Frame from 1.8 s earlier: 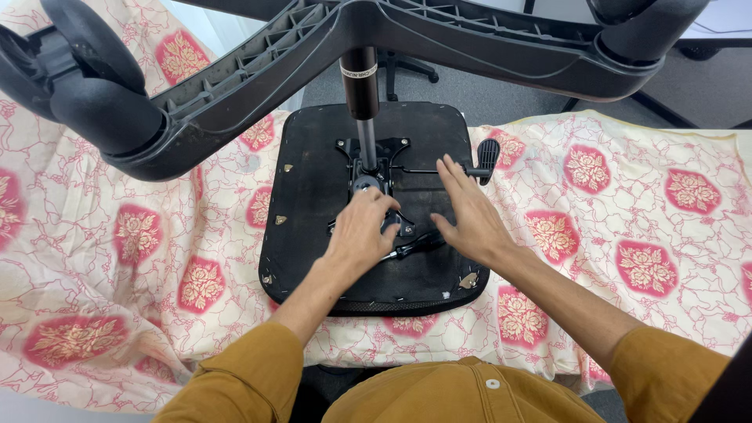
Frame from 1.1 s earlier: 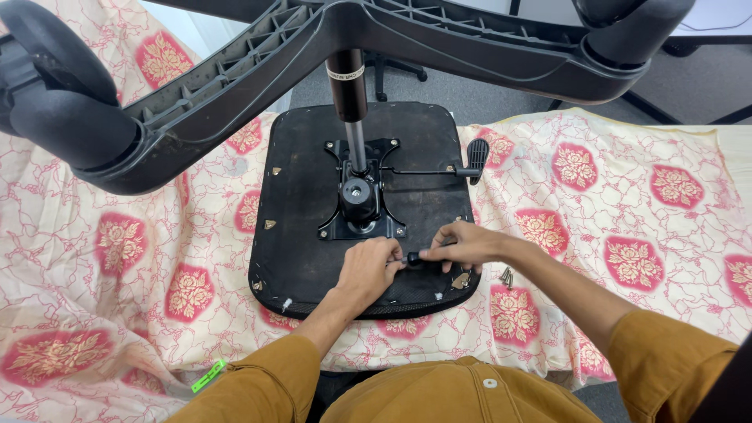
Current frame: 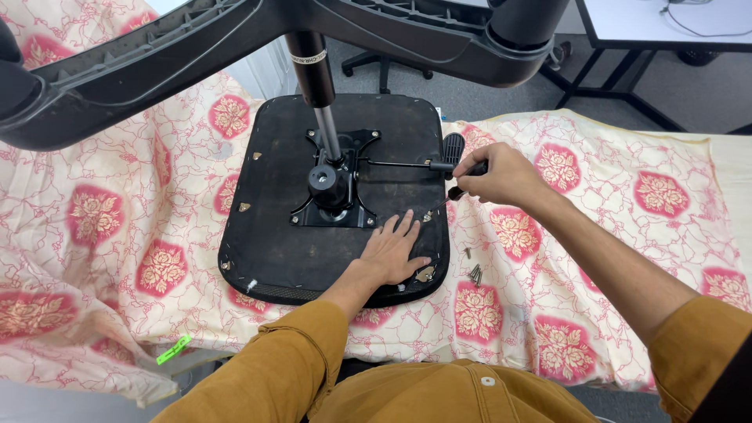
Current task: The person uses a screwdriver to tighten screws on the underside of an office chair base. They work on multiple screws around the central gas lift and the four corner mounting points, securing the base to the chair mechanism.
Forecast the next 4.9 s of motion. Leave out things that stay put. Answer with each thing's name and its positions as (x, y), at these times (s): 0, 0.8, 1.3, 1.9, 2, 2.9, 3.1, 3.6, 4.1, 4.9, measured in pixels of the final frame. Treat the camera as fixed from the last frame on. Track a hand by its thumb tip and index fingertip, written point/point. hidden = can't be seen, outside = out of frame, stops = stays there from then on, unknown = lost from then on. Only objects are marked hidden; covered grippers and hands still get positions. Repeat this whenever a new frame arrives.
black-handled screwdriver: (463, 184) (443, 203) (452, 237) (443, 250) (441, 251) (439, 258) (436, 262) (436, 254) stops
left hand: (427, 262)/(414, 221) (424, 236)/(420, 231) (428, 285)/(427, 270) (427, 281)/(425, 274) (426, 282)/(425, 274) (432, 284)/(425, 275) (433, 281)/(426, 276) (427, 281)/(422, 274) (430, 284)/(428, 273) (437, 273)/(436, 265)
right hand: (463, 182)/(460, 178) (441, 188)/(450, 185) (454, 244)/(456, 231) (450, 256)/(446, 243) (449, 256)/(445, 244) (428, 238)/(450, 252) (427, 251)/(443, 248) (436, 237)/(458, 252) (439, 252)/(445, 246) (441, 241)/(445, 236)

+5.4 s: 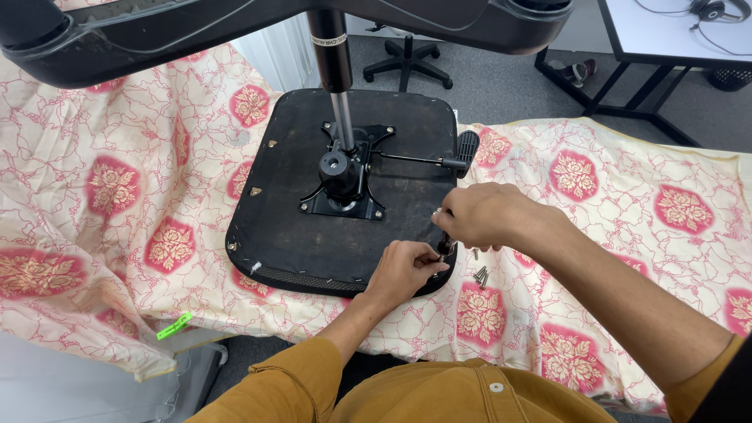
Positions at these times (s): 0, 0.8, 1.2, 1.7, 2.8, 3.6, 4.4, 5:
black-handled screwdriver: (445, 242) (443, 244) (441, 235) (445, 227) (440, 224) (438, 218) (441, 222) (445, 223)
right hand: (438, 218)/(460, 236) (437, 222)/(447, 233) (430, 223)/(438, 220) (439, 169)/(441, 210) (450, 176)/(427, 215) (443, 181)/(434, 201) (456, 181)/(432, 202) (459, 183)/(435, 207)

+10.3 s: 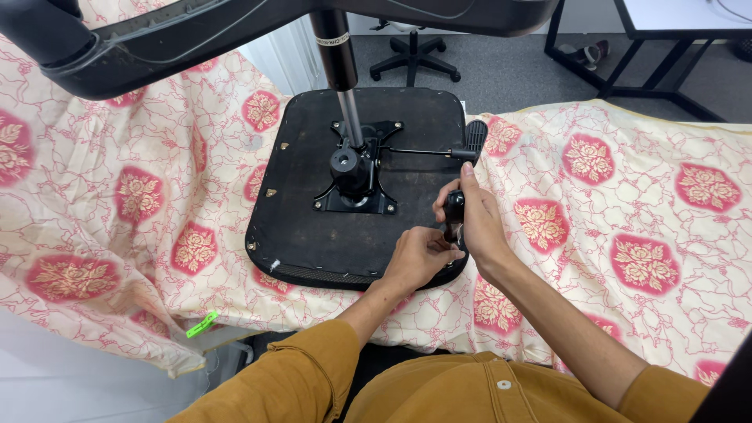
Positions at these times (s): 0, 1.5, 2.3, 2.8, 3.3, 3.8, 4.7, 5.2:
black-handled screwdriver: (454, 217) (455, 211) (440, 217) (438, 210) (441, 209) (450, 211) stops
right hand: (470, 166)/(440, 205) (486, 158)/(441, 200) (460, 170)/(428, 205) (451, 174)/(425, 191) (451, 174)/(430, 193) (460, 169)/(440, 194) (460, 165)/(434, 195) (458, 167)/(440, 188)

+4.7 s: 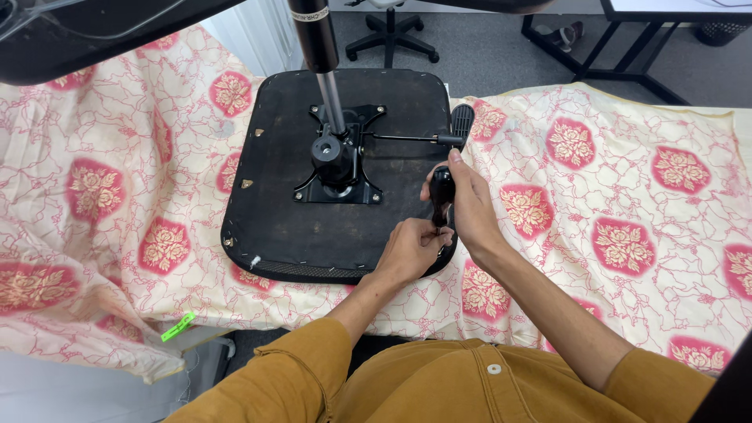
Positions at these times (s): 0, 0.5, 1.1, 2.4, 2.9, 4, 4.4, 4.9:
left hand: (446, 236)/(449, 234) (449, 237)/(445, 236) (448, 242)/(446, 237) (440, 252)/(443, 239) (446, 244)/(441, 240) (447, 243)/(447, 240) stops
right hand: (458, 151)/(429, 182) (456, 154)/(436, 175) (470, 152)/(433, 172) (451, 160)/(424, 187) (453, 163)/(431, 183) (465, 159)/(432, 185) (478, 151)/(437, 176) (457, 163)/(441, 170)

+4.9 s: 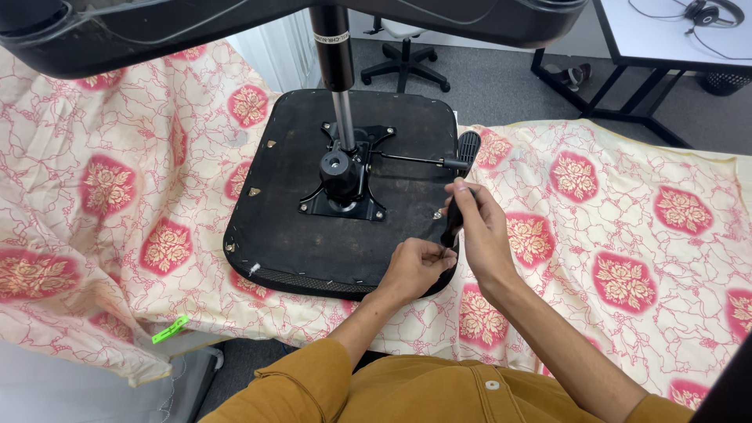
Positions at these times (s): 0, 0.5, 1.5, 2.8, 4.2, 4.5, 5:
right hand: (462, 187)/(446, 193) (472, 182)/(446, 191) (456, 188)/(440, 193) (462, 178)/(434, 191) (457, 192)/(438, 199) (454, 192)/(433, 203) (458, 190)/(437, 198)

